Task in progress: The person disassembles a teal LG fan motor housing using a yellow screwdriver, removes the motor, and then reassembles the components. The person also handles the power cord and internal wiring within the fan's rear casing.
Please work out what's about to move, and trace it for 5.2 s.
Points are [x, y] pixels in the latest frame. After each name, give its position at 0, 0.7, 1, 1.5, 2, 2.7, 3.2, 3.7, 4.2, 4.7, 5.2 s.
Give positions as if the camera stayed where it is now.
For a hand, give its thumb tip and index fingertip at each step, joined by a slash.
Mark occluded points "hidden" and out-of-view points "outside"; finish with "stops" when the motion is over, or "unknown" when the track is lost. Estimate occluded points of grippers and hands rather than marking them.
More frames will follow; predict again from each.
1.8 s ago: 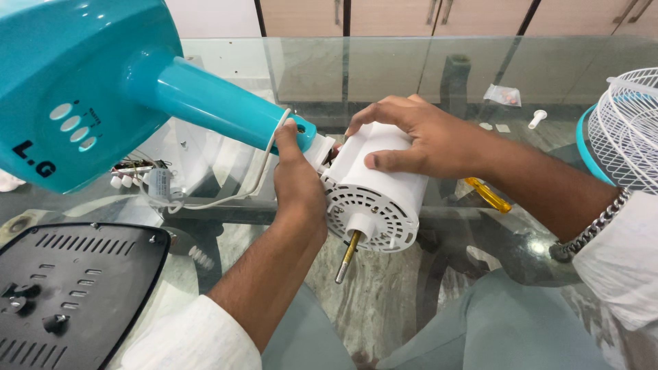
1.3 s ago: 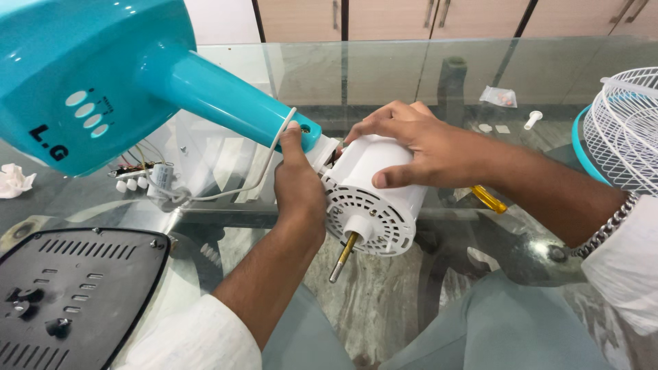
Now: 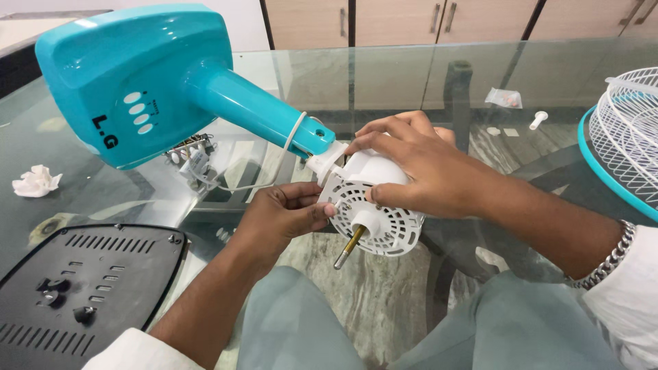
teal fan body with white motor housing: [252, 111] [262, 81] [288, 52] [298, 45] [272, 64] [271, 70] [267, 101] [267, 96] [279, 87] stops
left hand: [330, 211]/[328, 192] [336, 209]/[339, 188] [340, 183]/[341, 168] [352, 188]/[349, 169] [352, 188]/[346, 172] [355, 183]/[333, 119] [344, 190]/[322, 134] [344, 192]/[316, 136] [337, 190]/[307, 134] [349, 183]/[316, 138] [355, 189]/[325, 142]
right hand: [376, 204]/[356, 153] [400, 211]/[376, 156] [408, 187]/[386, 129] [422, 200]/[397, 142] [403, 179]/[385, 141] [432, 132]/[421, 101] [412, 137]/[423, 111] [405, 149]/[400, 121] [435, 168]/[409, 126] [424, 188]/[418, 132] [430, 193]/[422, 136]

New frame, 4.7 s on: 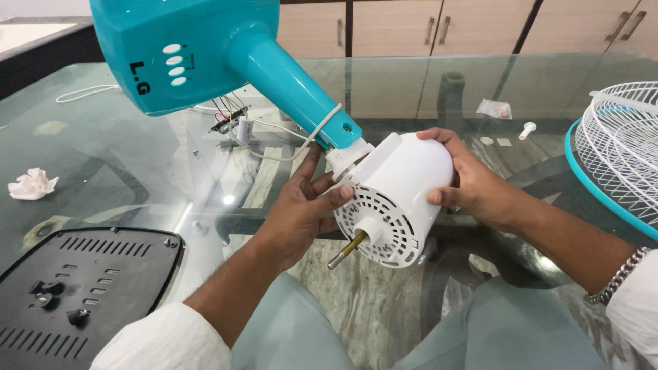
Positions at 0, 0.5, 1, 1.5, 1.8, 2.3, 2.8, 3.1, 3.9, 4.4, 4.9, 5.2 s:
teal fan body with white motor housing: [288, 90] [285, 93] [282, 92] [279, 94] [285, 78] [350, 63] [430, 66] [451, 70] [459, 67] [457, 69] [459, 79] [461, 78]
left hand: [353, 189]/[320, 143] [358, 194]/[329, 147] [354, 190]/[320, 144] [353, 183]/[322, 143] [364, 178]/[329, 131] [413, 170]/[359, 108] [424, 141]/[392, 100] [429, 131]/[436, 122] [441, 126]/[443, 118] [445, 121]/[442, 118] [438, 137]/[438, 116] [449, 134]/[448, 110]
right hand: [427, 194]/[421, 138] [433, 199]/[425, 143] [434, 200]/[425, 141] [433, 193]/[422, 138] [461, 174]/[427, 135] [447, 214]/[426, 125] [498, 170]/[463, 121] [514, 155]/[456, 153] [511, 173]/[466, 157] [506, 177]/[458, 163] [510, 191]/[473, 124] [518, 186]/[468, 154]

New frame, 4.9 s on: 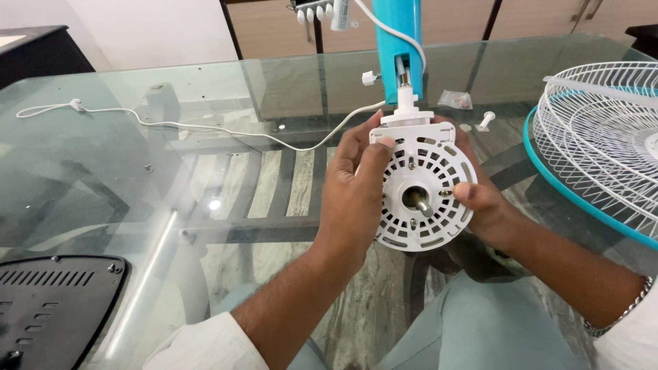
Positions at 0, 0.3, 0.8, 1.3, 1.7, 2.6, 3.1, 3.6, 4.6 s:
teal fan body with white motor housing: [403, 77] [408, 75] [413, 75] [413, 77] [415, 75] [417, 74] [430, 73] [424, 67] [430, 69]
left hand: [385, 136]/[387, 114] [395, 133]/[396, 108] [400, 129]/[399, 108] [396, 133]/[395, 103] [396, 127]/[401, 102] [396, 123]/[400, 89] [418, 159]/[394, 113] [444, 186]/[387, 107] [439, 188]/[388, 104]
right hand: [457, 185]/[426, 120] [470, 178]/[427, 149] [475, 182]/[434, 167] [474, 187]/[433, 126] [480, 184]/[442, 155] [486, 169]/[435, 160] [493, 143]/[433, 140] [490, 122]/[428, 130] [488, 127]/[430, 132]

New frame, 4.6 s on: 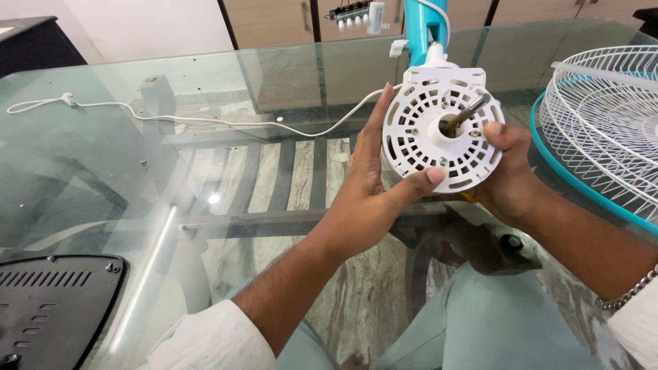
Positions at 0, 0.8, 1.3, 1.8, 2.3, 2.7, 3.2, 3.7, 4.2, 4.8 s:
teal fan body with white motor housing: [432, 53] [434, 56] [432, 59] [431, 56] [430, 56] [436, 52] [428, 48] [425, 52] [423, 54] [346, 62]
left hand: [440, 177]/[388, 91] [411, 172]/[391, 98] [405, 173]/[391, 97] [415, 185]/[386, 104] [427, 183]/[386, 104] [445, 177]/[380, 96] [469, 173]/[381, 95] [457, 181]/[378, 99] [461, 200]/[377, 94] [310, 80]/[341, 107]
right hand: [491, 114]/[430, 121] [495, 111]/[433, 118] [495, 110]/[431, 116] [496, 116]/[434, 123] [494, 111]/[431, 120] [490, 101]/[418, 109] [484, 105]/[421, 113] [485, 104]/[422, 111] [467, 122]/[416, 112] [420, 139]/[393, 117]

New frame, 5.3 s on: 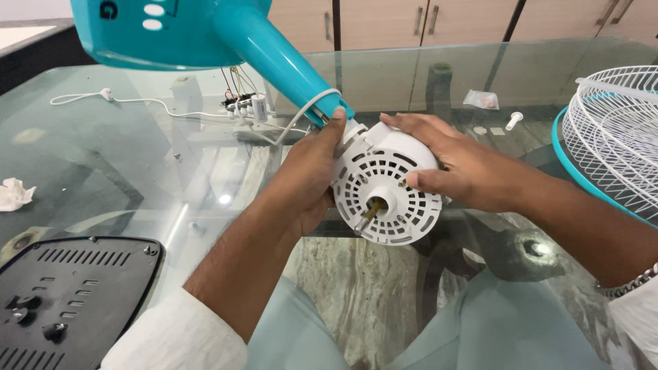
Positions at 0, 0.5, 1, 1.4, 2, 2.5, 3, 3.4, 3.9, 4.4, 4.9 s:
teal fan body with white motor housing: [288, 72] [243, 122] [248, 146] [261, 141] [261, 141] [248, 141] [270, 141] [310, 143] [328, 163] stops
white power cord: [190, 114] [190, 114] [190, 114] [304, 154] [235, 96] [275, 176] [275, 176] [275, 176] [351, 121] [279, 100] [285, 115]
yellow screwdriver: [495, 199] [495, 199] [495, 199] [467, 173] [507, 166] [499, 195] stops
left hand: [336, 113]/[361, 135] [327, 148]/[357, 150] [326, 154]/[356, 156] [317, 176]/[289, 172] [240, 72]/[255, 76] [199, 80]/[168, 49] [171, 129]/[162, 108] [271, 189]/[235, 131] [228, 152]/[229, 129] [256, 94]/[274, 35] [281, 76]/[251, 91]
right hand: [409, 182]/[390, 119] [407, 198]/[380, 125] [438, 137]/[435, 100] [474, 181]/[479, 156] [485, 173]/[507, 145] [412, 145]/[447, 122] [436, 120]/[448, 101] [450, 90]/[459, 84] [382, 132]/[387, 137] [385, 99]/[360, 100] [371, 123]/[365, 125]

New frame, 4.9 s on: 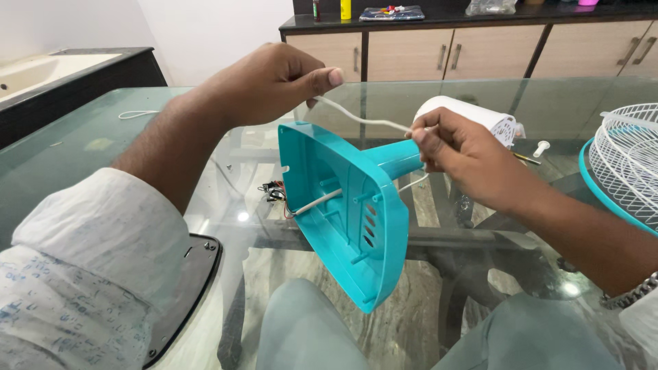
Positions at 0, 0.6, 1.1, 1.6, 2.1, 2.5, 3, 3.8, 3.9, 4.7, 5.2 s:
teal fan body with white motor housing: [380, 170] [380, 170] [383, 162] [413, 148] [474, 146] [462, 166] [470, 170] [508, 164] [511, 163] [500, 160] [500, 160]
white power cord: [360, 119] [331, 356] [284, 325] [203, 193] [204, 209] [249, 248] [231, 163] [297, 299] [311, 262] stops
white cylindrical capacitor: hidden hidden hidden hidden [341, 206] [341, 206] [341, 206] [341, 206] [341, 206] [346, 207] [352, 157]
left hand: [340, 93]/[309, 106] [283, 325]/[327, 265] [291, 319]/[278, 317] [191, 183]/[184, 190] [293, 277]/[276, 265] [345, 324]/[336, 315] [245, 155]/[250, 162] [361, 284]/[357, 291] [358, 268]/[346, 272] [336, 222]/[358, 198] [352, 174]/[360, 152]
right hand: [416, 137]/[407, 139] [457, 268]/[397, 252] [374, 234]/[374, 183] [500, 137]/[482, 103] [590, 130]/[577, 93] [565, 164]/[548, 127] [571, 173]/[554, 142] [616, 166]/[607, 139] [618, 164]/[607, 138] [413, 333]/[405, 310] [470, 259]/[475, 243]

